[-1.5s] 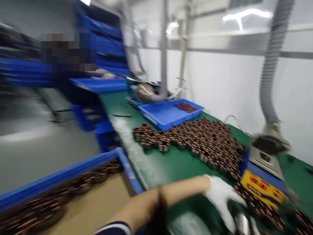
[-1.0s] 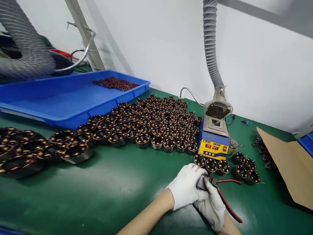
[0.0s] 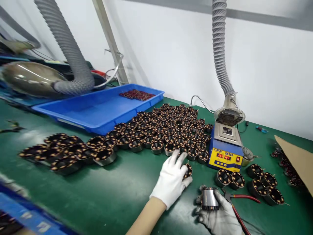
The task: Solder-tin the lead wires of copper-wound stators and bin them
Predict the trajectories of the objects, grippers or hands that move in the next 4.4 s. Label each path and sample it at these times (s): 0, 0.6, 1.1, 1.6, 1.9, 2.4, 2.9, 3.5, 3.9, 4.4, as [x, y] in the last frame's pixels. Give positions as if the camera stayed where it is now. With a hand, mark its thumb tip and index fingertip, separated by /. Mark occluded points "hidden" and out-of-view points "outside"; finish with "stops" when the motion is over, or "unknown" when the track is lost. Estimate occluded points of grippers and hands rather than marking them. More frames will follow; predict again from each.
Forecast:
copper-wound stator: [210, 199] [215, 194] [214, 197] [212, 201] [211, 199] [211, 201] [209, 201] [209, 200] [209, 201] [207, 202]
copper-wound stator: [186, 172] [146, 158] stops
left hand: [188, 176]/[184, 173] [214, 216]/[217, 175] [204, 167]/[207, 172] [210, 180]/[209, 179] [214, 183]/[213, 178] [216, 187]/[216, 181] [208, 193]/[207, 189] [208, 181]/[206, 174] [208, 185]/[206, 184] [210, 188]/[210, 185]
right hand: [214, 191]/[202, 190] [220, 185]/[208, 184] [220, 186]/[206, 186] [218, 190]/[205, 193] [216, 190]/[206, 191] [199, 204]/[209, 195] [197, 207]/[207, 203] stops

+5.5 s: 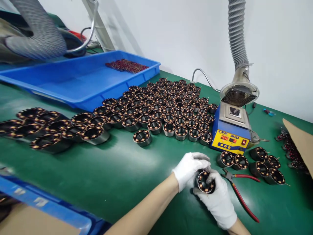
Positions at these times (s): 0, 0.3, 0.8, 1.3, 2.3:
left hand: [209, 164]/[209, 159] [203, 164]/[203, 155] [205, 170]/[207, 162] [206, 160]/[205, 153] [205, 155]/[204, 159]
right hand: [196, 187]/[207, 184] [197, 189]/[206, 183] [199, 188]/[205, 178] [199, 188]/[205, 178] [199, 188]/[207, 169]

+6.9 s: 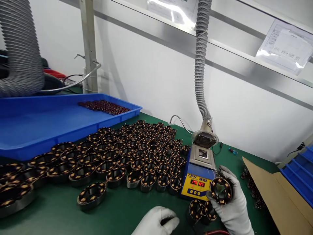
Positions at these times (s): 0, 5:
copper-wound stator: [222, 191] [201, 187]
left hand: [178, 220]/[177, 223] [166, 211]/[168, 215]
right hand: [213, 191]/[220, 174] [208, 192]/[187, 187]

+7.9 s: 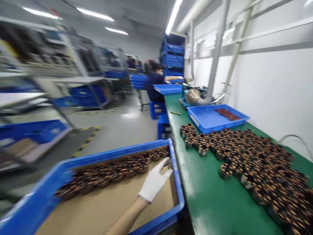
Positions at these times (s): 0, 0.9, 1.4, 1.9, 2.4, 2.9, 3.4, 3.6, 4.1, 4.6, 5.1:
copper-wound stator: [225, 171] outside outside outside outside outside outside outside outside outside outside
left hand: [171, 172]/[170, 161] outside outside outside outside outside outside outside outside outside outside

